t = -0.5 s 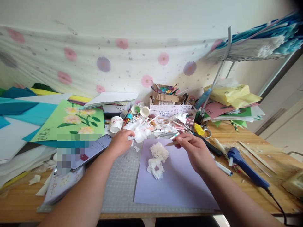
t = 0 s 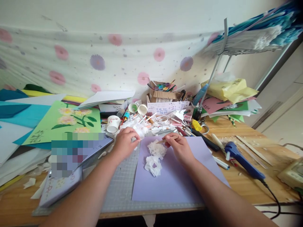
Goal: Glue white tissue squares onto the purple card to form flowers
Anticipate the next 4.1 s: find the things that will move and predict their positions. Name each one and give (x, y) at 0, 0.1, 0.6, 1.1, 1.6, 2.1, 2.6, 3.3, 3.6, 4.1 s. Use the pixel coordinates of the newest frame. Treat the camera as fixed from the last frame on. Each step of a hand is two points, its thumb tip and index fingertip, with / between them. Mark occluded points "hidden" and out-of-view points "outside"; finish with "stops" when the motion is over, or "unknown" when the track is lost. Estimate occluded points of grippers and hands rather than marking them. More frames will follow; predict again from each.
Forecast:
thin wooden stick: (162, 141) (163, 141) (157, 153) (162, 150) (160, 150) (158, 150) (157, 150) (162, 148) (163, 148) (158, 154)
small white tissue square: (137, 141) (146, 146) (151, 156) (156, 162) (156, 160) (156, 159) (154, 160) stops
small white tissue square: hidden hidden hidden hidden hidden hidden hidden (134, 136) (133, 136) (148, 152)
left hand: (138, 139)/(139, 141) (145, 146)/(146, 148) (147, 155)/(148, 156) (153, 163)/(155, 166) (153, 162)/(154, 164) (152, 160)/(153, 162) (130, 138)/(132, 138) (136, 139)/(136, 141) (135, 137)/(135, 138) (148, 151)/(148, 154)
right hand: (166, 135)/(165, 141) (167, 135)/(165, 142) (157, 148)/(164, 158) (161, 145)/(166, 155) (155, 151)/(158, 160) (158, 146)/(166, 155) (157, 147)/(163, 155) (163, 142)/(166, 150) (163, 143)/(166, 151) (158, 150)/(163, 158)

